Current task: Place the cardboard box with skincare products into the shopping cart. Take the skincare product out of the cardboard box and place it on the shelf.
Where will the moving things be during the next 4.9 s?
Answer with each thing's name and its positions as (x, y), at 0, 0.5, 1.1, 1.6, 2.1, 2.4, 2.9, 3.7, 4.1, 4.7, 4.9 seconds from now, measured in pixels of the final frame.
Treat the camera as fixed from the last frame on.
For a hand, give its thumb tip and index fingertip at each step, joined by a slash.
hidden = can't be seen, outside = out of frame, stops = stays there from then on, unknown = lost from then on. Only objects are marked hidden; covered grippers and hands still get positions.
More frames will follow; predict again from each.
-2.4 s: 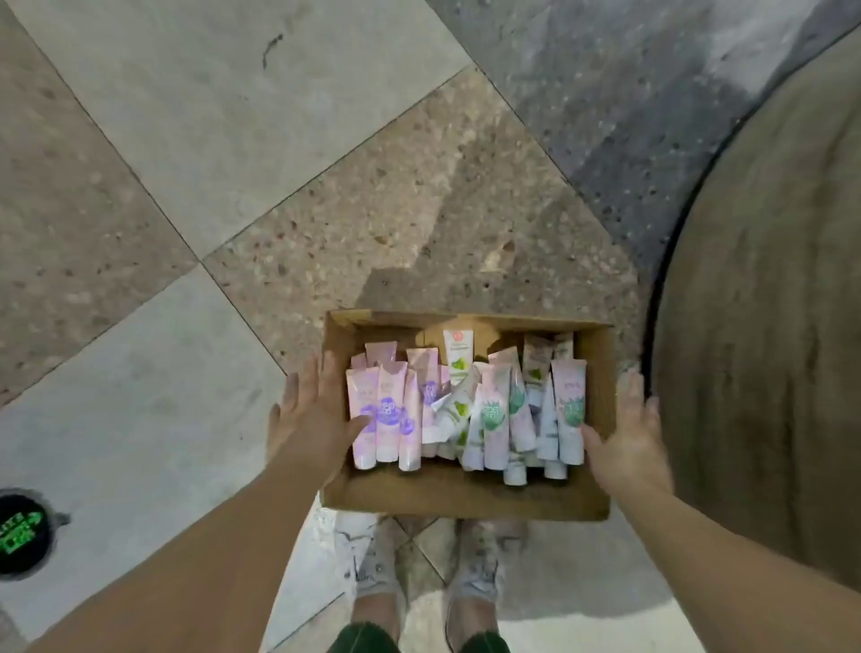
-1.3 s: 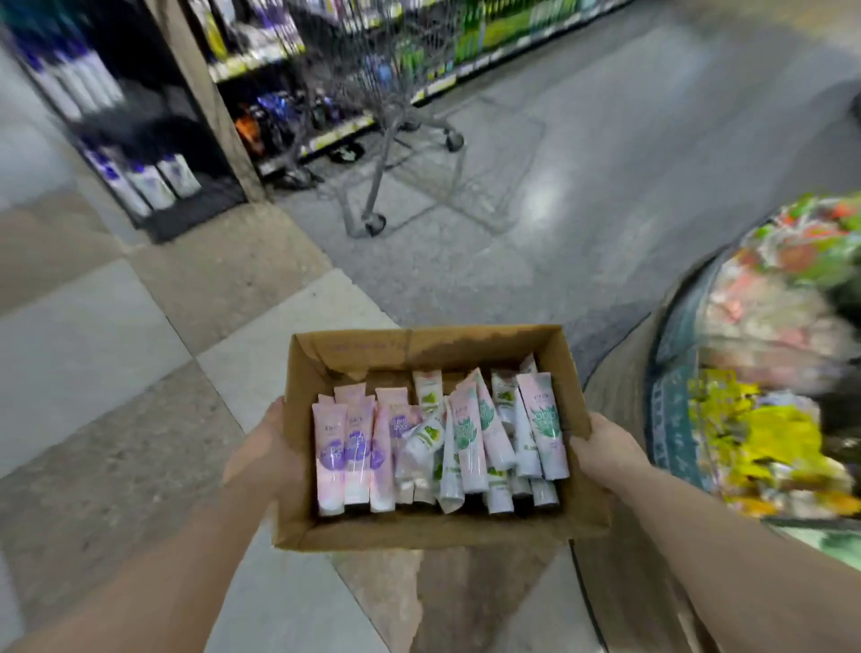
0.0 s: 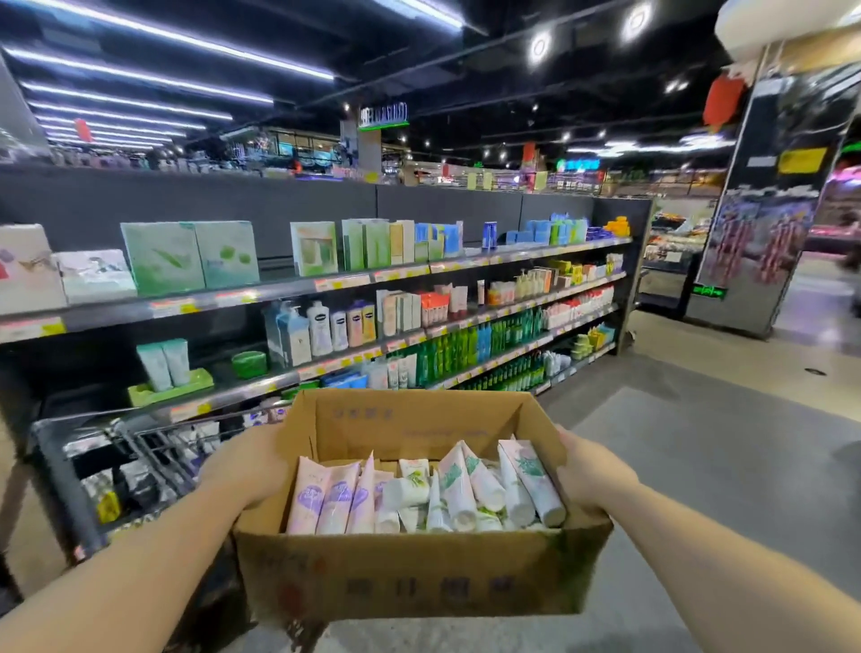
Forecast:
open cardboard box: (422, 501) (372, 400) (325, 455) (341, 508) (343, 513) (343, 513) (343, 513) (343, 513) (343, 513) hidden hidden
pink aloe tube: (456, 487) (456, 487) (456, 487) (456, 487) (456, 487) (341, 461) (321, 455) (321, 459) (330, 367) (453, 259) (491, 244)
pink aloe tube: (482, 478) (482, 478) (482, 478) (482, 478) (482, 478) (482, 478) (482, 478) (350, 454) (352, 345) (483, 246) (526, 232)
left hand: (280, 444)/(295, 429) (295, 384)/(289, 380) (264, 446)/(255, 442) (281, 517)/(267, 512) (308, 475)/(284, 479) (330, 467)/(321, 475) (340, 451)/(343, 466) (337, 464)/(337, 468) (344, 378)/(347, 379) (460, 272)/(460, 269) (496, 257)/(496, 253)
right hand: (553, 456)/(542, 419) (442, 357)/(435, 336) (375, 394)/(371, 387) (393, 447)/(380, 420) (368, 433)/(366, 426) (346, 466)/(352, 464) (340, 457)/(338, 463) (364, 477)/(363, 478) (352, 391)/(352, 383) (467, 274)/(470, 272) (513, 258)/(515, 255)

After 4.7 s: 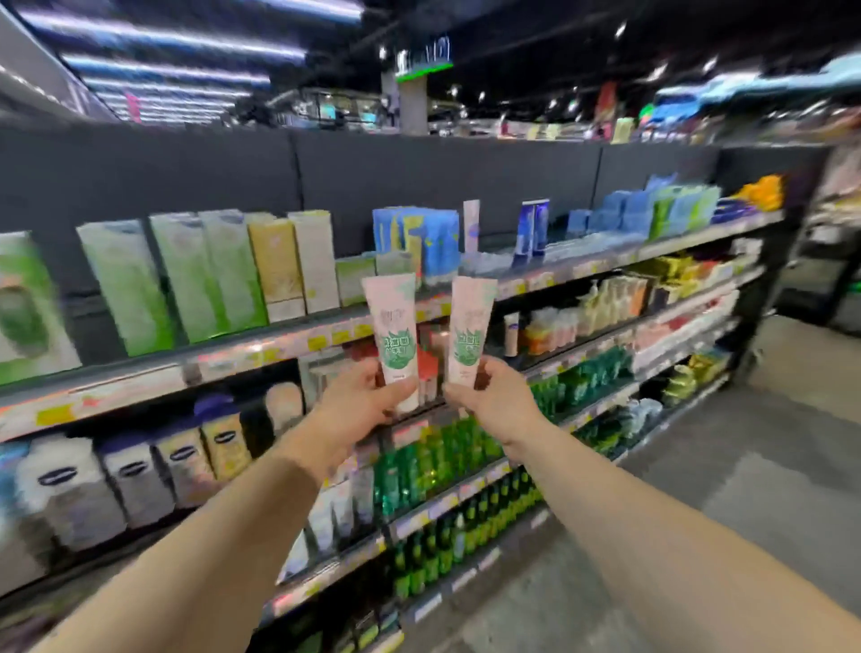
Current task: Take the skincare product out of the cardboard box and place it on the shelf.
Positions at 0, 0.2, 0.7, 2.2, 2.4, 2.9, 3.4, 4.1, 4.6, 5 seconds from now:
pink aloe tube: (394, 341) (560, 266) (627, 222) (636, 193) (636, 193) (639, 196) (673, 183) (654, 198) (646, 205) (645, 206)
pink aloe tube: (468, 337) (632, 270) (696, 233) (657, 196) (656, 196) (659, 198) (706, 178) stops
left hand: (414, 381)/(417, 372) (540, 318)/(540, 305) (612, 253)/(606, 248) (613, 216)/(602, 211) (613, 218)/(602, 212) (615, 220)/(604, 214) (643, 210)/(639, 204) (621, 235)/(605, 236) (612, 236)/(600, 238) (611, 233)/(603, 227)
right hand: (442, 383)/(458, 366) (591, 320)/(598, 308) (665, 269)/(667, 259) (612, 227)/(606, 221) (611, 228)/(604, 224) (611, 234)/(603, 228) (642, 219)/(635, 208) (624, 228)/(621, 216) (617, 229)/(609, 224) (617, 231)/(609, 226)

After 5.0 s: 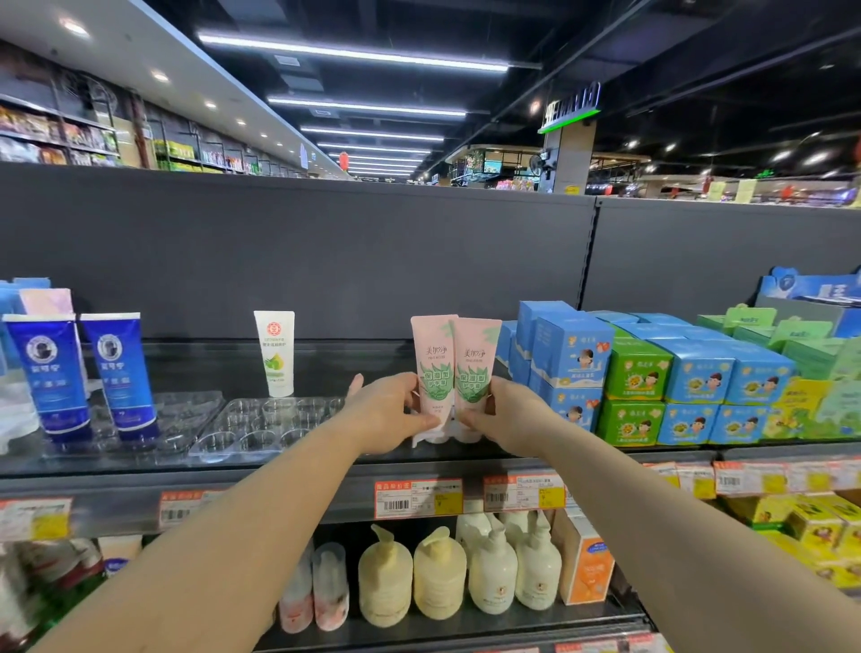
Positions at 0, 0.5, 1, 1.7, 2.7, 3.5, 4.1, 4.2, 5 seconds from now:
left hand: (435, 412)/(433, 389) (431, 395)/(411, 361) (7, 648)/(44, 534) unknown
right hand: (459, 410)/(464, 388) (456, 395)/(475, 368) (59, 638)/(163, 543) unknown

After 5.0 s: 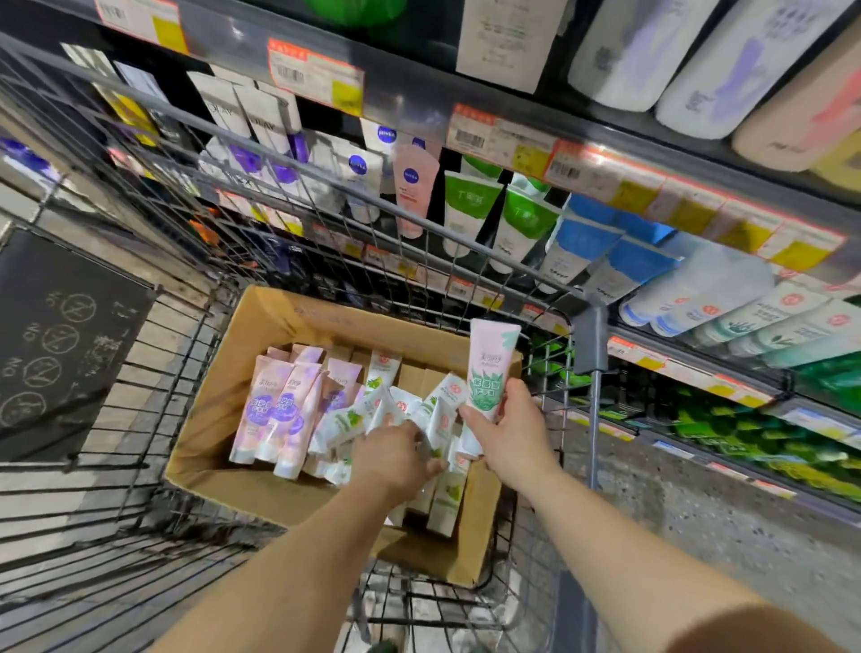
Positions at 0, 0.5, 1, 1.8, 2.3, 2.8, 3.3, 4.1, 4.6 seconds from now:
pink aloe tube: (487, 381) (466, 376) (760, 248) hidden hidden hidden hidden hidden hidden
white tube with green leaf print: (387, 415) (395, 402) (593, 219) hidden hidden hidden hidden hidden hidden
left hand: (448, 457)/(421, 443) (401, 430)/(405, 420) (585, 350)/(599, 285) unknown
right hand: (461, 406)/(481, 392) (446, 410)/(464, 385) (664, 354)/(688, 311) unknown

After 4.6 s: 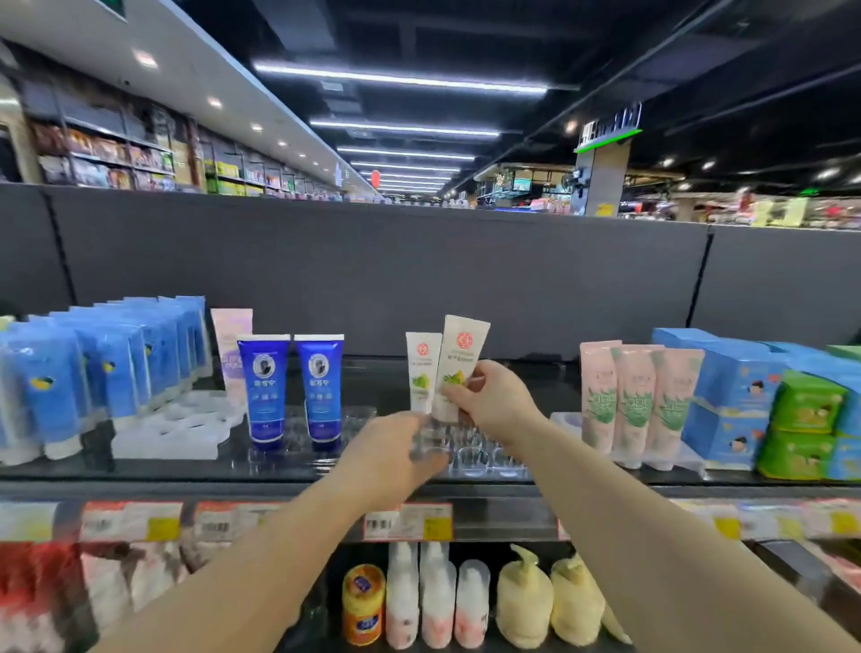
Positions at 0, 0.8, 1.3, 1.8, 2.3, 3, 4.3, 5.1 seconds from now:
white tube with green leaf print: (457, 368) (403, 387) (403, 370) stops
left hand: (453, 451)/(447, 429) (443, 490)/(432, 435) (433, 467)/(419, 405) (239, 570)/(252, 499) outside outside outside outside
right hand: (441, 385)/(451, 379) (395, 407)/(405, 390) (418, 395)/(440, 377) (288, 549)/(341, 489) outside outside outside outside

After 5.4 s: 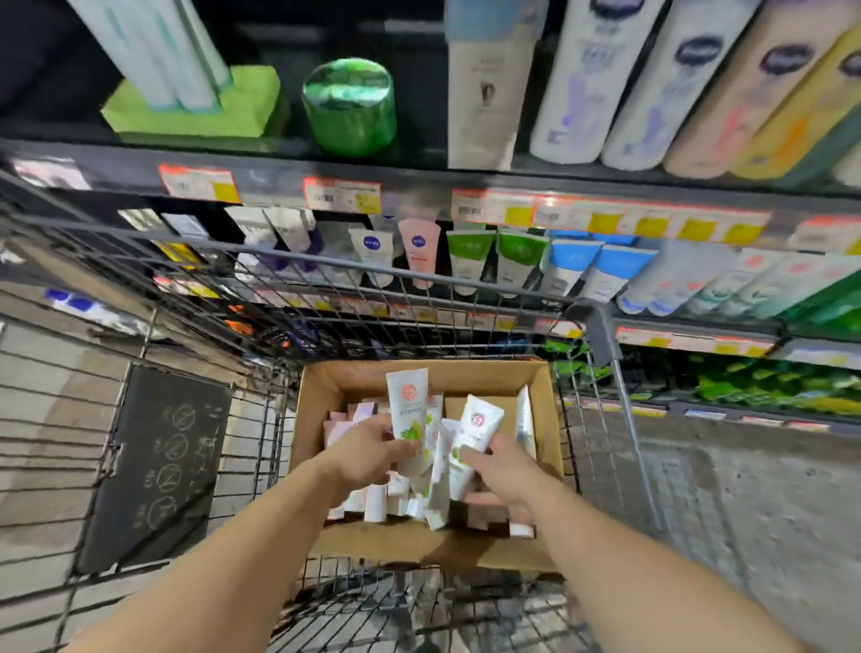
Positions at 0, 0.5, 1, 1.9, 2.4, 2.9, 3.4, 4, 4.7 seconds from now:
white tube with green leaf print: (409, 417) outside hidden hidden hidden hidden hidden hidden hidden
white tube with green leaf print: (472, 439) outside hidden hidden hidden hidden hidden hidden hidden
left hand: (418, 440)/(418, 436) outside unknown
right hand: (461, 450)/(462, 446) outside unknown

